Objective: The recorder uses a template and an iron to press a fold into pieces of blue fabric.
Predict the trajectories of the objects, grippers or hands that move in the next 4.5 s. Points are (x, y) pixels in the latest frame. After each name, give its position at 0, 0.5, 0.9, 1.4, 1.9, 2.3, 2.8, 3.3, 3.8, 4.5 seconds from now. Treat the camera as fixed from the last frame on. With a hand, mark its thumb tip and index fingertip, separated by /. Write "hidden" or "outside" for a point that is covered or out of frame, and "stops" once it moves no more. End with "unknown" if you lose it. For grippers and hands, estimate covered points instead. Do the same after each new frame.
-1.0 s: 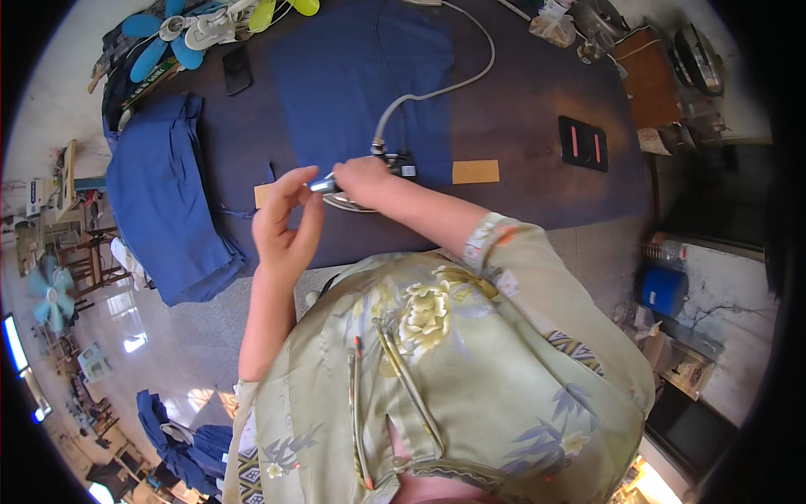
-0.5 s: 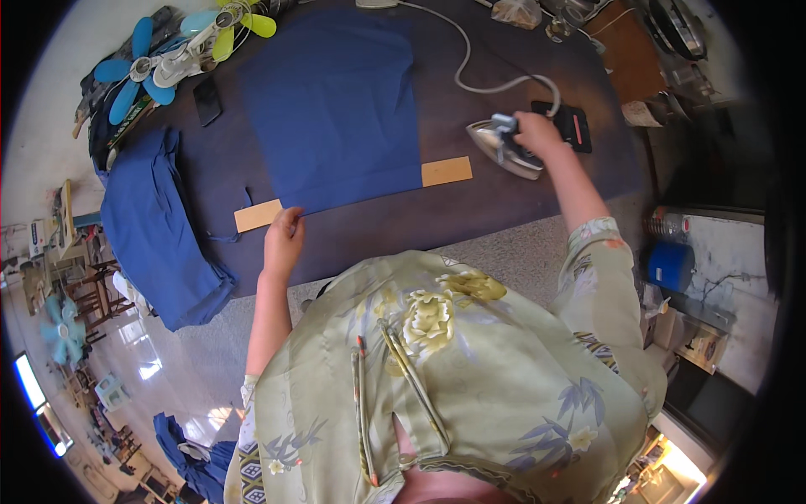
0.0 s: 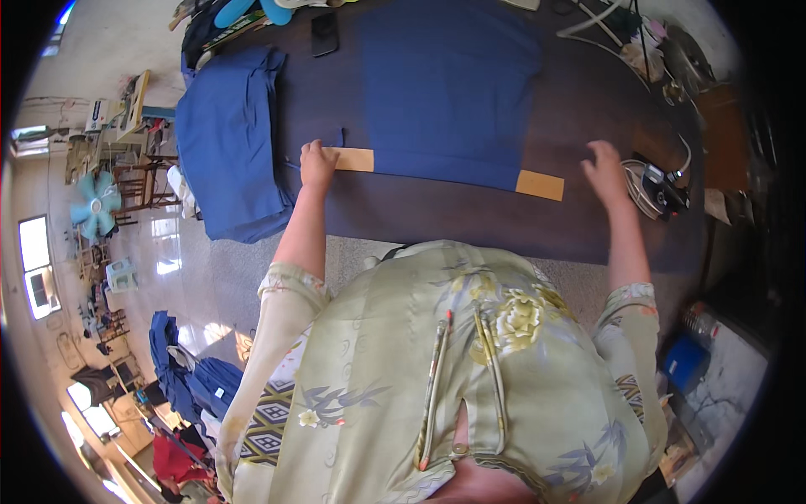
tan cardboard template strip: (361, 160) (365, 162) (367, 162) (445, 184) (446, 146) (415, 210) (415, 210) (415, 210) (415, 210) hidden
blue fabric piece: (447, 94) (447, 94) (447, 94) (447, 94) (447, 94) (447, 94) (433, 85) (411, 78) (209, 392) outside
left hand: (329, 152)/(322, 145) (302, 168)/(298, 164) (312, 116)/(306, 99) (332, 175)/(332, 164) (306, 149)/(305, 146) (365, 161)/(354, 158) (385, 155)/(370, 151) (375, 139)/(378, 136) (239, 400)/(224, 385) outside
right hand: (587, 163)/(592, 144) (559, 195)/(560, 172) (567, 195)/(566, 172) (569, 205)/(570, 197) (576, 171)/(578, 164) (541, 188)/(548, 186) (509, 169)/(520, 163) (508, 130)/(509, 130) (237, 244)/(218, 247) outside

